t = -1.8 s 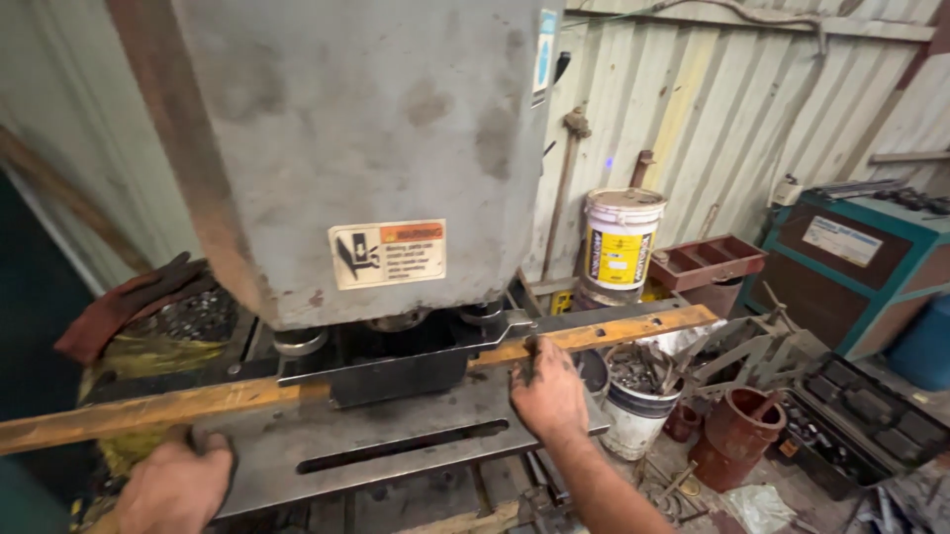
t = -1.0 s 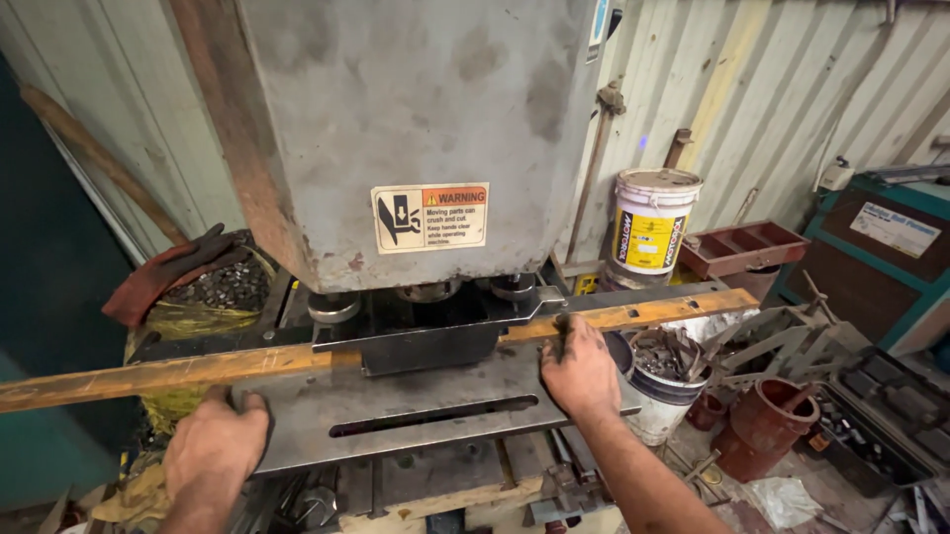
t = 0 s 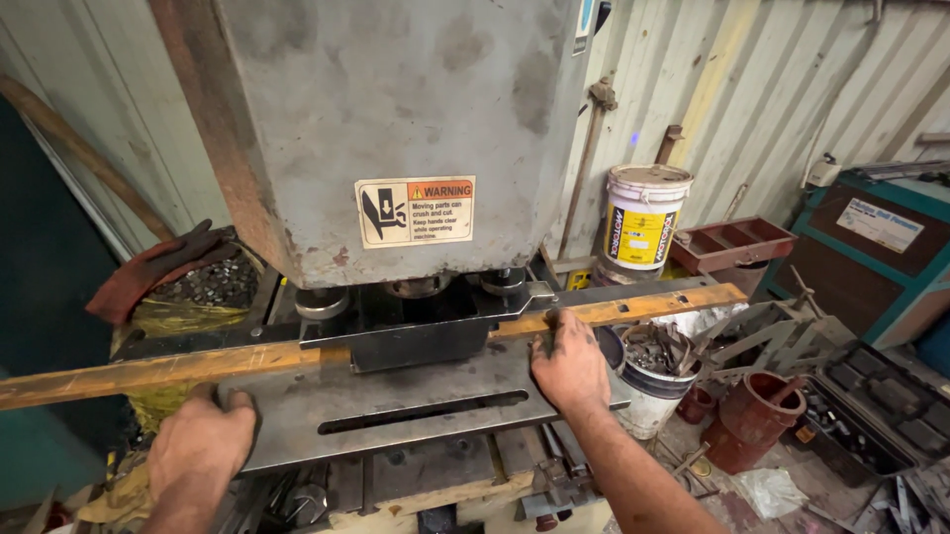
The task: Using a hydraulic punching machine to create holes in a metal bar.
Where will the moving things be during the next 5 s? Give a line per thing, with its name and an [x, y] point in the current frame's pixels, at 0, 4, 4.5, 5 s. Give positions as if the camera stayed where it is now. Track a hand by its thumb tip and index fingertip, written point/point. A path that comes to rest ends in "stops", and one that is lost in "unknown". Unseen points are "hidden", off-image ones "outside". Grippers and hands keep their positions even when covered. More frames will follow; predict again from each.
long rusty metal bar with punched holes: [301, 355] [291, 354] [299, 350] [332, 344]

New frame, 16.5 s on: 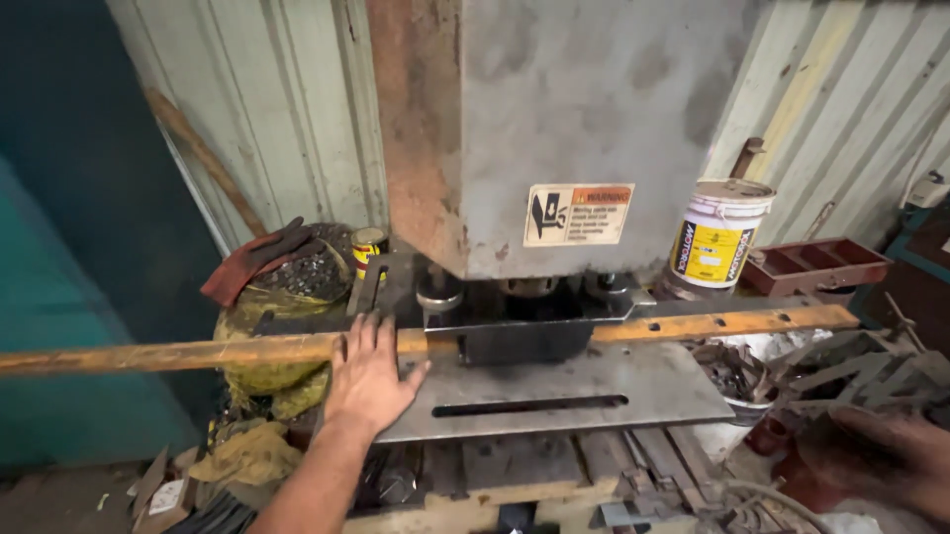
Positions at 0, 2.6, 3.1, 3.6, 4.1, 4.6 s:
long rusty metal bar with punched holes: [420, 341] [409, 375] [409, 375] [409, 375] [398, 344] [405, 341]

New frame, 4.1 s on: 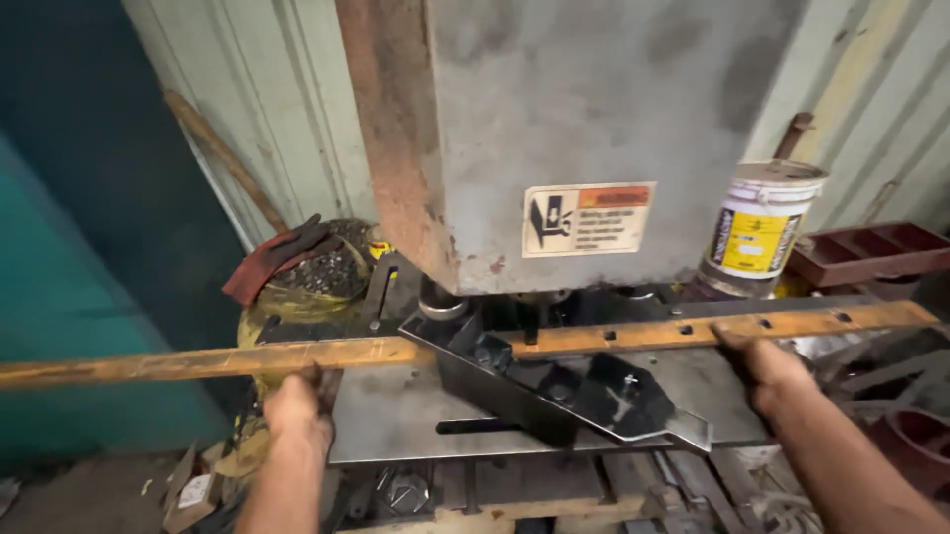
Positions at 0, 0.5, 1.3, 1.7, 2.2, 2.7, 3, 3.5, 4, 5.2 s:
long rusty metal bar with punched holes: [408, 350] [414, 349] [415, 351] [417, 350] [416, 349] [416, 350] [413, 352] [409, 354] [431, 355] [428, 353]
black hinged metal punch guard: [542, 390] [542, 390] [542, 390] [542, 390] [542, 390] [542, 390] [542, 390] [542, 390] [546, 351] [545, 345]
left hand: [312, 359]/[314, 352] [334, 364]/[329, 358] [333, 346]/[332, 345] [337, 348]/[326, 345] [342, 347]/[338, 349] [340, 347]/[336, 350] [340, 347]/[333, 351] [340, 348]/[330, 348] stops
right hand: [719, 323]/[714, 337] [760, 324]/[781, 321] [754, 322]/[762, 317] [747, 324]/[757, 317] [753, 323]/[762, 317] [755, 323]/[762, 319] [753, 322]/[760, 317] [734, 343]/[759, 346] [686, 314]/[683, 315] [679, 296]/[693, 286]

